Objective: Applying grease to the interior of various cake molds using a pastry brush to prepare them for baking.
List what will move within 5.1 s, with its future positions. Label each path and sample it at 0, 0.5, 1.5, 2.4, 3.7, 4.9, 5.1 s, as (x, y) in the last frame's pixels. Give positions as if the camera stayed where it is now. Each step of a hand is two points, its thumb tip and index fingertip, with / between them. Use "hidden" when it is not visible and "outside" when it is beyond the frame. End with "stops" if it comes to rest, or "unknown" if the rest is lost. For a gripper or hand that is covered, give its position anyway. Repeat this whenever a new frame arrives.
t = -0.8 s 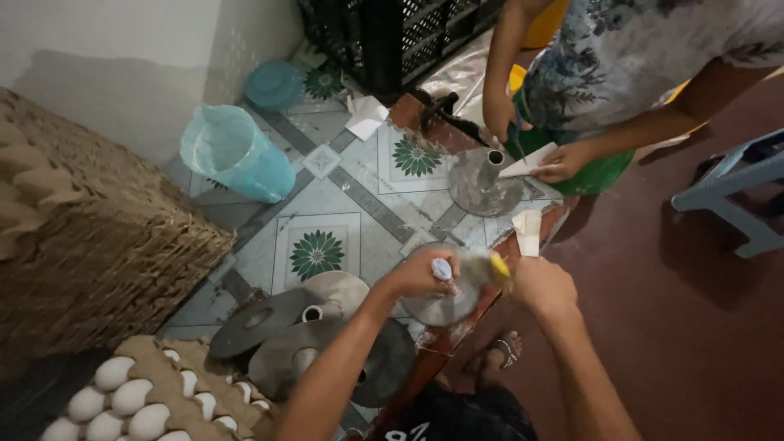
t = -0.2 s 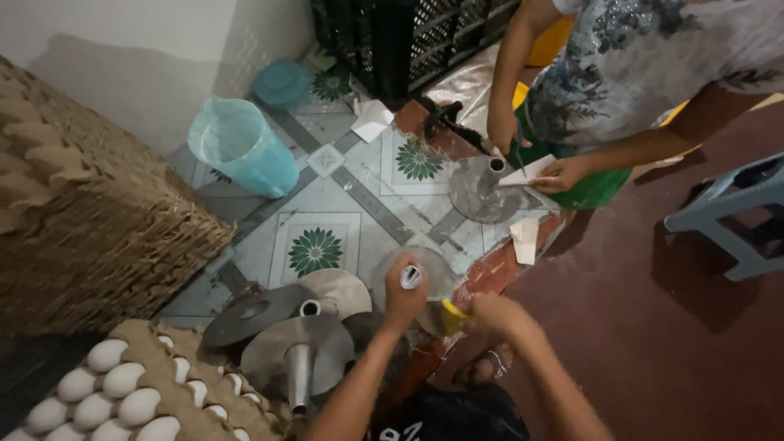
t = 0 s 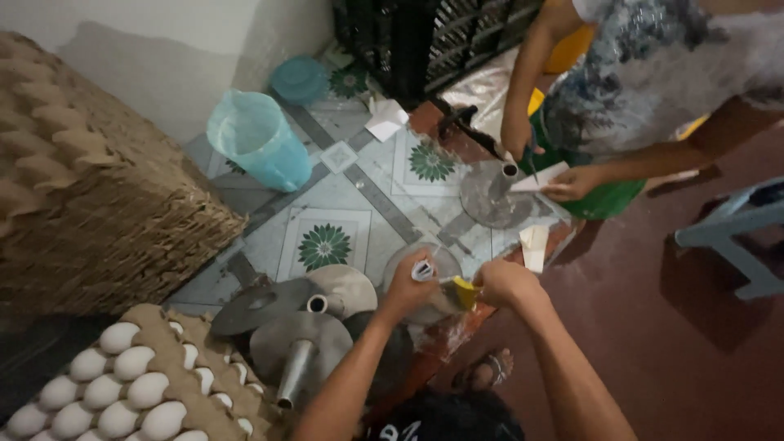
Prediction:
yellow-handled pastry brush: (463, 290) (434, 243) (441, 299) (462, 317) (443, 276) (499, 302) (482, 268)
silver tube cake mold insert: (423, 284) (426, 282) (418, 274) (432, 267) (426, 252) (427, 280) (420, 279)
left hand: (438, 282)/(431, 276) (443, 282)/(438, 271) (430, 255)/(437, 244) (439, 267)/(390, 250) (420, 239)/(414, 245) (409, 257)/(413, 262) (392, 258)/(407, 264)
right hand: (475, 299)/(478, 293) (453, 253)/(456, 256) (449, 324)/(437, 320) (468, 339)/(459, 330) (442, 304)/(436, 304) (502, 325)/(499, 311) (489, 294)/(485, 280)

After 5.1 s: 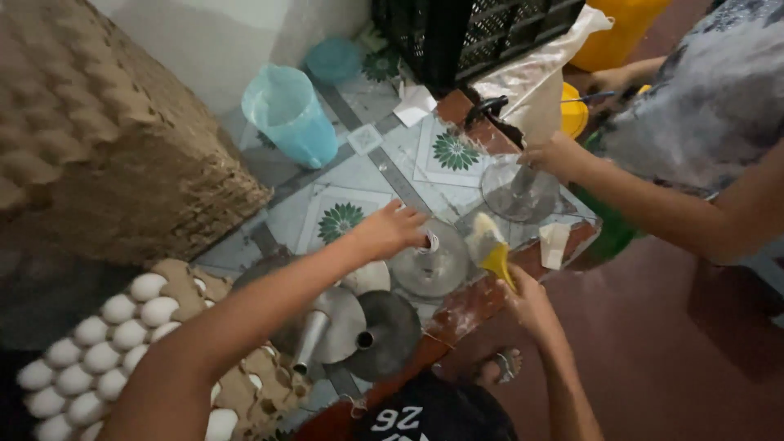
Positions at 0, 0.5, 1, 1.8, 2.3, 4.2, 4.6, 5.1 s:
yellow-handled pastry brush: (494, 255) (454, 286) (462, 298) (460, 294) (467, 256) (295, 139) (341, 154) (414, 178)
silver tube cake mold insert: (430, 258) (426, 255) (429, 263) (422, 270) (426, 266) (370, 286) (379, 292) (389, 312)
dark gray tube cake mold insert: (376, 336) (376, 336) (376, 336) (376, 336) (376, 336) (376, 336) (376, 336) (394, 231)
left hand: (404, 235)/(419, 243) (430, 247)/(418, 250) (426, 267)/(414, 266) (413, 268)/(414, 270) (425, 257)/(423, 258) (370, 277)/(377, 271) (372, 289)/(370, 282) (390, 234)/(391, 227)
right hand: (498, 280)/(496, 268) (464, 306)/(453, 297) (473, 313)/(462, 310) (471, 309)/(475, 318) (490, 280)/(486, 265) (297, 132)/(300, 124) (280, 83)/(287, 87) (441, 196)/(441, 199)

